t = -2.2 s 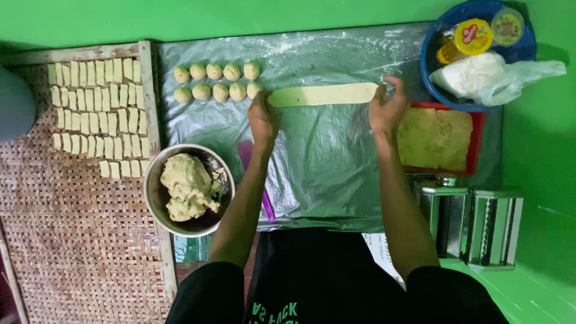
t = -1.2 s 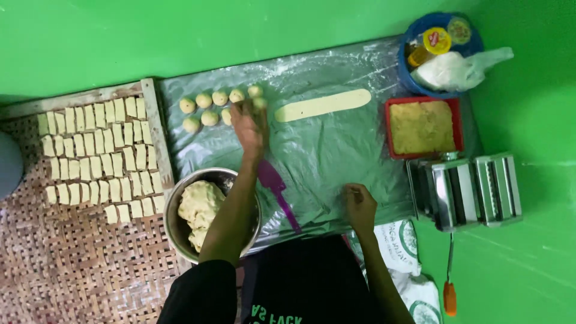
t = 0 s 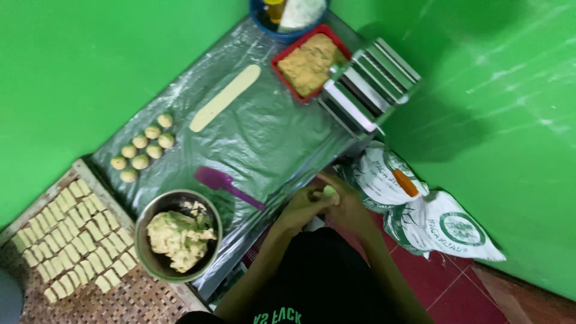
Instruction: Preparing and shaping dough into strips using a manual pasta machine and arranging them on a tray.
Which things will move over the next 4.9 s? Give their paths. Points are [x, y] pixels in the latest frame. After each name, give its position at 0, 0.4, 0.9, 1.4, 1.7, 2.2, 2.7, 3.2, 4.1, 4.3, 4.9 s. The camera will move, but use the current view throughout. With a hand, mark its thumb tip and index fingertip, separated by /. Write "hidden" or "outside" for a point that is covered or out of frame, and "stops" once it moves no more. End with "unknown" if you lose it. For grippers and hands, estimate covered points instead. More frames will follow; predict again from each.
small piece of pale dough: [330, 193] [373, 211] [398, 221] [410, 230] [412, 231] [409, 228] [402, 225] [389, 218] [386, 213] [383, 206] [380, 202]
left hand: [336, 196]/[334, 191] [379, 217]/[375, 212] [406, 223]/[400, 219] [422, 241]/[414, 230] [421, 243]/[412, 234] [411, 226]/[404, 225] [404, 218]/[397, 215] [404, 231]/[393, 222] [398, 215]/[392, 211] [400, 209]/[394, 207] [382, 204]/[377, 203]
right hand: [323, 191]/[317, 172] [367, 214]/[373, 179] [388, 226]/[401, 191] [408, 233]/[403, 211] [416, 232]/[404, 211] [407, 224]/[405, 204] [395, 220]/[400, 197] [387, 219]/[380, 198] [376, 225]/[388, 185] [389, 218]/[389, 188] [394, 207]/[391, 206]

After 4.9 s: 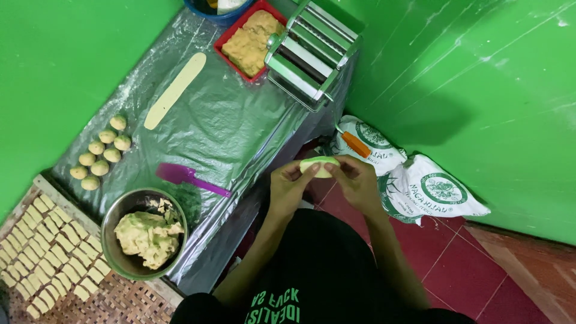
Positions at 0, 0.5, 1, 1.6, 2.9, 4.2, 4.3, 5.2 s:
small piece of pale dough: [320, 166] [325, 175] [327, 182] [326, 180] [326, 159] [290, 69] stops
pasta machine crank with orange grip: [355, 143] [355, 143] [355, 143] [355, 143] [355, 143] hidden hidden [360, 112]
left hand: [319, 166]/[316, 166] [324, 171]/[321, 169] [335, 182]/[322, 160] [341, 189]/[335, 182] [323, 159]/[320, 155] [291, 80]/[285, 61] [288, 77]/[284, 63] [294, 73]/[284, 64]
right hand: [328, 167]/[327, 166] [314, 193]/[317, 149] [318, 187]/[311, 163] [331, 188]/[311, 165] [330, 165]/[328, 153] [287, 76]/[289, 64] [285, 73]/[287, 61] [357, 125]/[360, 117]

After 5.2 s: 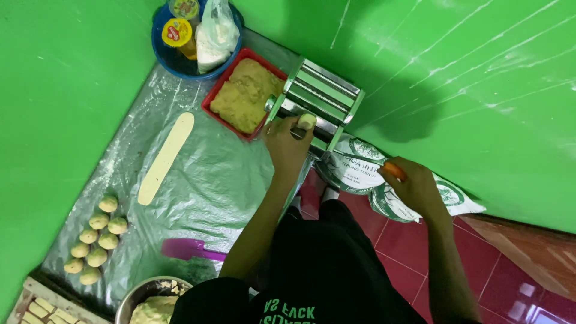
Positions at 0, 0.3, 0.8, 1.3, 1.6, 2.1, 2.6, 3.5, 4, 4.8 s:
pasta machine crank with orange grip: [392, 169] [392, 152] [390, 140] [369, 151] [356, 170] [355, 199] [396, 151] [347, 179] [359, 193] [392, 138]
left hand: [311, 127]/[300, 120] [313, 133]/[297, 118] [292, 116]/[294, 132] [285, 113]/[290, 131] [284, 110]/[292, 122] [289, 111]/[291, 126] [288, 112]/[290, 119] [289, 110]/[286, 121] [284, 113]/[292, 120] [302, 122]/[298, 138]
right hand: [384, 175]/[385, 165] [387, 159]/[391, 151] [386, 145]/[393, 143] [362, 153]/[369, 156] [348, 171]/[357, 177] [352, 203]/[363, 214] [389, 157]/[398, 161] [340, 177]/[353, 184] [354, 198]/[367, 203] [386, 141]/[396, 150]

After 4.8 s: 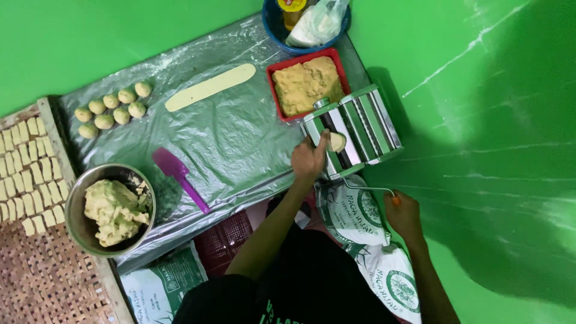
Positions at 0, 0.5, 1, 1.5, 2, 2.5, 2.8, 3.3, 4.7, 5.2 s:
small piece of pale dough: [336, 141] [336, 142] [332, 143] [327, 149] [330, 153] [337, 148] [338, 145] [311, 161] [299, 157] [272, 173]
pasta machine crank with orange grip: [394, 197] [360, 203] [328, 230] [376, 229] [388, 204] [343, 217] [334, 227] [407, 205] [336, 210] [336, 210]
left hand: [330, 134]/[317, 146] [326, 129]/[318, 144] [325, 131]/[313, 144] [323, 136]/[307, 144] [324, 138]/[308, 148] [332, 134]/[315, 144] [329, 131]/[311, 139] [301, 157]/[294, 159] [281, 169]/[282, 174] [244, 187]/[246, 191]
right hand: [387, 197]/[391, 209] [355, 199]/[357, 212] [317, 233]/[325, 243] [361, 229]/[368, 239] [380, 204]/[387, 211] [342, 215]/[345, 227] [326, 231]/[333, 240] [400, 205]/[406, 216] [308, 186]/[289, 188] [319, 158]/[302, 152]

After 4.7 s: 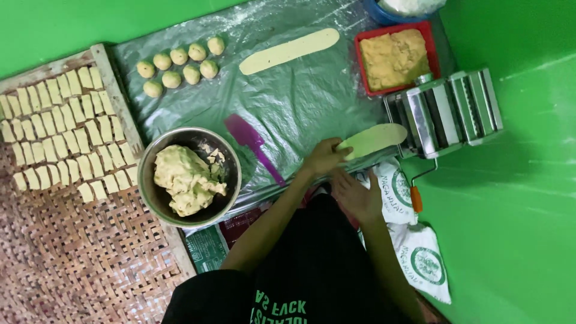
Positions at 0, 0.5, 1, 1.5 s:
small piece of pale dough: [372, 140] [343, 153] [336, 149] [342, 148]
left hand: [349, 150]/[345, 155] [325, 165]/[322, 169] [298, 158]/[301, 164] [295, 156]/[299, 160]
right hand: [373, 171]/[348, 170] [387, 144]/[368, 135] [384, 136]/[376, 127] [399, 136]/[390, 127]

